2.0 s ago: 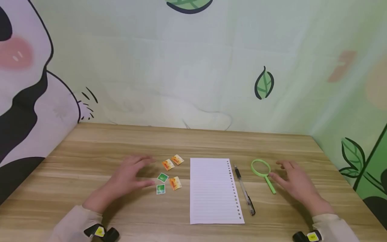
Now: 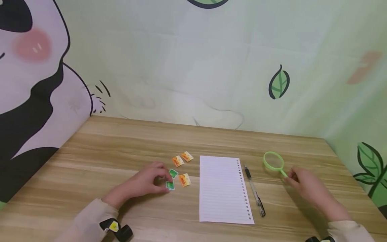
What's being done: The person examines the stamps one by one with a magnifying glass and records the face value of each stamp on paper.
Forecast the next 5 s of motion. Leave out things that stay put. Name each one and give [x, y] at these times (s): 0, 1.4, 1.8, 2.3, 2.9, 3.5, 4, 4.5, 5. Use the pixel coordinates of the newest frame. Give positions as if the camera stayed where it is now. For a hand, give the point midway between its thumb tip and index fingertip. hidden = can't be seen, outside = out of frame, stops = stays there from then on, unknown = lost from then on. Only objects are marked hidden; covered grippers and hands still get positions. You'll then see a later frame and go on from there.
green magnifying glass: [279, 169] [207, 180] [194, 189] [186, 195] [185, 196] [194, 187] [224, 172] [253, 168] [272, 176]
left hand: [170, 182] [172, 182] [171, 183] [169, 182] [170, 182] [170, 183] [172, 178] [178, 169] [187, 176]
right hand: [276, 175] [215, 181] [203, 187] [197, 192] [195, 192] [204, 185] [228, 175] [253, 174] [269, 182]

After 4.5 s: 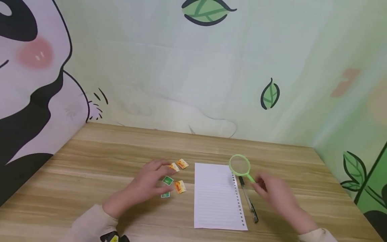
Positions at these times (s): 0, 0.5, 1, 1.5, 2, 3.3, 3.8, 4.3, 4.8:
green magnifying glass: [246, 173] [264, 180] [270, 183] [270, 185] [269, 186] [280, 179] stops
black and clear pen: [249, 198] [249, 198] [249, 198] [249, 198] [249, 198] [258, 196] [258, 182] [271, 183] [280, 182]
left hand: [174, 175] [183, 182] [193, 184] [196, 188] stops
right hand: [246, 180] [262, 188] [267, 189] [268, 192] [265, 182] [235, 177] [241, 175] [241, 173] [242, 168]

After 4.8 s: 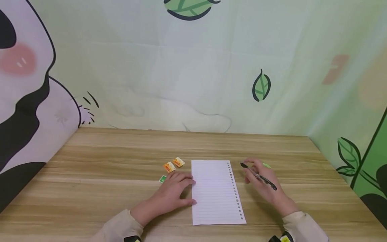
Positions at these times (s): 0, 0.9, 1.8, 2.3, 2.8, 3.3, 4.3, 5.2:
black and clear pen: [259, 176] [264, 173] [239, 163] [226, 168] [224, 171] stops
right hand: [237, 163] [234, 163] [209, 156] [200, 164] [199, 168] [200, 169] stops

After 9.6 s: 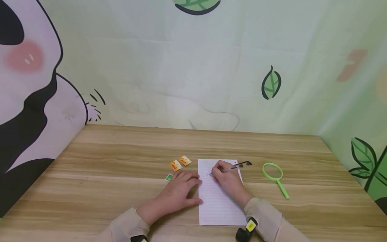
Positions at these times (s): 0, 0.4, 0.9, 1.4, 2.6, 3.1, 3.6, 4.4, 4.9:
black and clear pen: [232, 168] [233, 167] [232, 167] [244, 163] [247, 171] [252, 179] [256, 184] [258, 194] [257, 196]
right hand: [210, 168] [209, 165] [210, 162] [217, 158] [241, 156] [246, 155] [245, 157] [243, 167] [241, 170]

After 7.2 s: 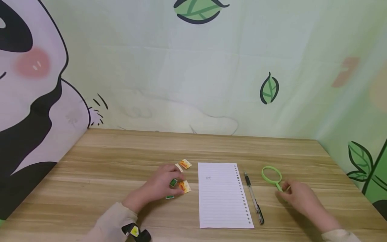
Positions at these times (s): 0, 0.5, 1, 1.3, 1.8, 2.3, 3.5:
green magnifying glass: [276, 182] [276, 182] [274, 177] [266, 172] [245, 171] [224, 175] [200, 195]
right hand: [270, 186] [272, 186] [270, 181] [263, 178] [245, 175] [226, 178] [207, 191]

